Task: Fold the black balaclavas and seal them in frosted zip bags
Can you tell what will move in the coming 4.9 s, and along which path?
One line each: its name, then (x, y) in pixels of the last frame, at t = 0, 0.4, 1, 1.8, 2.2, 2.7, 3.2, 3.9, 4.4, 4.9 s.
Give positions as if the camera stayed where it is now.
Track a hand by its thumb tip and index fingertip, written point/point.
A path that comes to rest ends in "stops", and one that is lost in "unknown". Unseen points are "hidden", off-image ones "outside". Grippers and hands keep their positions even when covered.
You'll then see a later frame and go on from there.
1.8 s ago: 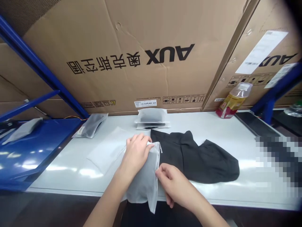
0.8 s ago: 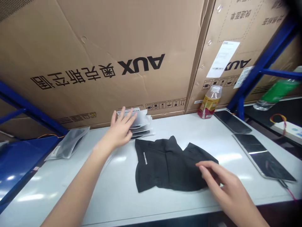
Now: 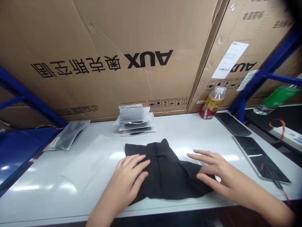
black balaclava with small white lettering: (168, 173) (167, 174) (164, 178) (159, 174) (163, 169) (171, 165) (154, 167) (151, 161) (147, 167) (142, 173)
frosted zip bag: (90, 163) (90, 163) (90, 163) (90, 163) (90, 163) (90, 163) (90, 163) (90, 163) (90, 163) (96, 156)
left hand: (143, 172)/(150, 161) (138, 148)/(141, 147) (138, 211)/(146, 186) (133, 194)/(141, 191) (137, 175)/(154, 162) (159, 163)/(164, 152) (142, 178)/(147, 160) (127, 171)/(136, 159) (148, 174)/(148, 155) (101, 167)/(100, 160)
right hand: (199, 178)/(195, 178) (170, 146)/(167, 144) (197, 207)/(184, 182) (191, 184)/(184, 183) (185, 166)/(187, 155) (192, 153)/(203, 149) (173, 172)/(166, 158) (143, 182)/(132, 170) (148, 169)/(145, 154) (149, 200)/(144, 165)

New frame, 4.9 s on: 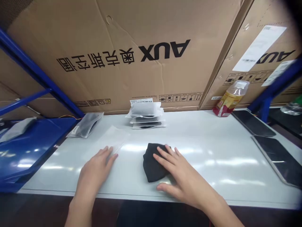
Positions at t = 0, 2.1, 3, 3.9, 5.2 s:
black balaclava with small white lettering: (154, 162) (131, 191) (134, 179) (138, 163) (137, 151)
frosted zip bag: (109, 145) (140, 151) (138, 146) (133, 158) (136, 151)
left hand: (115, 154)/(113, 149) (129, 163)/(123, 172) (135, 167)/(137, 169) (124, 174)/(138, 157) (125, 175)/(135, 167)
right hand: (159, 187)/(154, 156) (143, 185)/(131, 183) (140, 175)/(129, 163) (152, 155)/(147, 155) (158, 159)/(147, 156)

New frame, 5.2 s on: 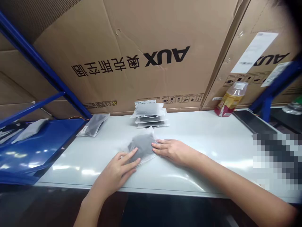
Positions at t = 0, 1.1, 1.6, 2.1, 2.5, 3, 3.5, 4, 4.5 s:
black balaclava with small white lettering: (142, 146) (134, 160) (137, 165) (156, 172) (154, 164) (140, 160) (149, 107) (146, 108) (146, 108)
frosted zip bag: (142, 146) (133, 162) (133, 167) (153, 166) (154, 162) (140, 160) (150, 104) (145, 106) (145, 106)
left hand: (132, 168)/(141, 161) (111, 188)/(121, 184) (143, 193)/(139, 171) (154, 182)/(160, 161) (155, 169)/(155, 151) (129, 153)/(140, 132) (157, 113)/(152, 98) (172, 170)/(176, 153) (175, 172)/(174, 152)
right hand: (162, 154)/(152, 151) (169, 146)/(168, 150) (152, 198)/(147, 166) (162, 175)/(158, 156) (157, 166)/(155, 150) (188, 165)/(183, 150) (192, 164)/(184, 154) (179, 166)/(176, 148) (177, 168)/(171, 151)

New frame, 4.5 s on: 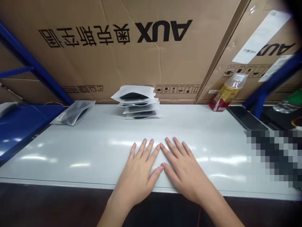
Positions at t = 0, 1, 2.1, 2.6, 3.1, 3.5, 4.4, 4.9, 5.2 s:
black balaclava with small white lettering: (134, 96) (135, 92) (146, 184) (179, 157) (180, 159) (169, 170) (178, 162) (185, 161) (185, 161)
black balaclava with white oval logo: (137, 100) (137, 100) (137, 100) (137, 100) (137, 100) (137, 100) (137, 100) (138, 100) (132, 96)
frosted zip bag: (138, 102) (138, 102) (138, 102) (138, 102) (138, 102) (138, 102) (138, 102) (138, 99) (132, 96)
frosted zip bag: (134, 93) (135, 90) (103, 159) (75, 146) (59, 152) stops
left hand: (161, 169)/(163, 146) (118, 93)/(124, 89) (95, 156)/(95, 143) (85, 145)/(85, 136) (149, 159)/(154, 149) (133, 181)/(136, 186) (158, 165)/(161, 143) (126, 107)/(131, 102) (112, 95)/(116, 97)
right hand: (164, 164)/(159, 145) (164, 163)/(160, 145) (157, 160)/(170, 169) (187, 154)/(187, 139) (187, 136)/(182, 138) (200, 158)/(192, 149) (204, 141)/(201, 137) (199, 154)/(191, 148) (206, 155)/(199, 149)

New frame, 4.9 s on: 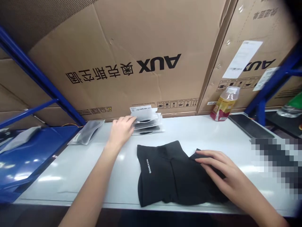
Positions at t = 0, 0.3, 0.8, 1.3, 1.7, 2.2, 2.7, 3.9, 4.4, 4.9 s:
black balaclava with white oval logo: (143, 117) (138, 114) (148, 170) (153, 170) (152, 172) (150, 169) (152, 169) (152, 174) (146, 164) (153, 160)
frosted zip bag: (143, 115) (138, 114) (149, 169) (153, 171) (151, 172) (149, 168) (152, 166) (152, 175) (146, 163) (153, 161)
left hand: (134, 126)/(138, 120) (122, 118)/(125, 118) (144, 191)/(150, 190) (155, 160)/(150, 145) (141, 152)/(144, 145) (137, 146)/(140, 141) (151, 185)/(159, 163) (168, 143)/(165, 148) (153, 132)/(152, 138) (161, 157)/(154, 138)
right hand: (205, 168)/(196, 162) (212, 168)/(204, 163) (163, 188)/(165, 203) (157, 176)/(163, 193) (153, 182)/(160, 198) (151, 179)/(157, 195) (158, 171)/(164, 186) (165, 160)/(170, 170) (157, 180)/(165, 191) (161, 177)/(164, 184)

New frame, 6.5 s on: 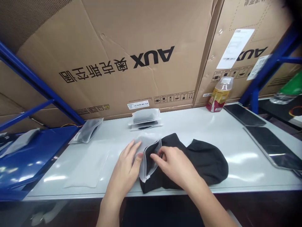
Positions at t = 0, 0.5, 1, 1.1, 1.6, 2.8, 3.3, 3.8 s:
black balaclava with white oval logo: (150, 156) (143, 154) (176, 153) (179, 154) (159, 153) (176, 157) (179, 163) (180, 171)
frosted zip bag: (146, 154) (140, 155) (87, 152) (88, 157) (90, 161) stops
left hand: (142, 153)/(143, 143) (138, 154)/(127, 138) (84, 147)/(76, 136) (84, 152)/(79, 144) (156, 171)/(155, 148) (148, 141)/(153, 139) (157, 173)/(161, 159) (157, 168)/(157, 164)
right hand: (152, 153)/(160, 160) (151, 157)/(148, 154) (185, 146)/(180, 137) (188, 147)/(183, 137) (171, 153)/(173, 138) (201, 148)/(201, 144) (215, 165)/(211, 155) (224, 176)/(219, 168)

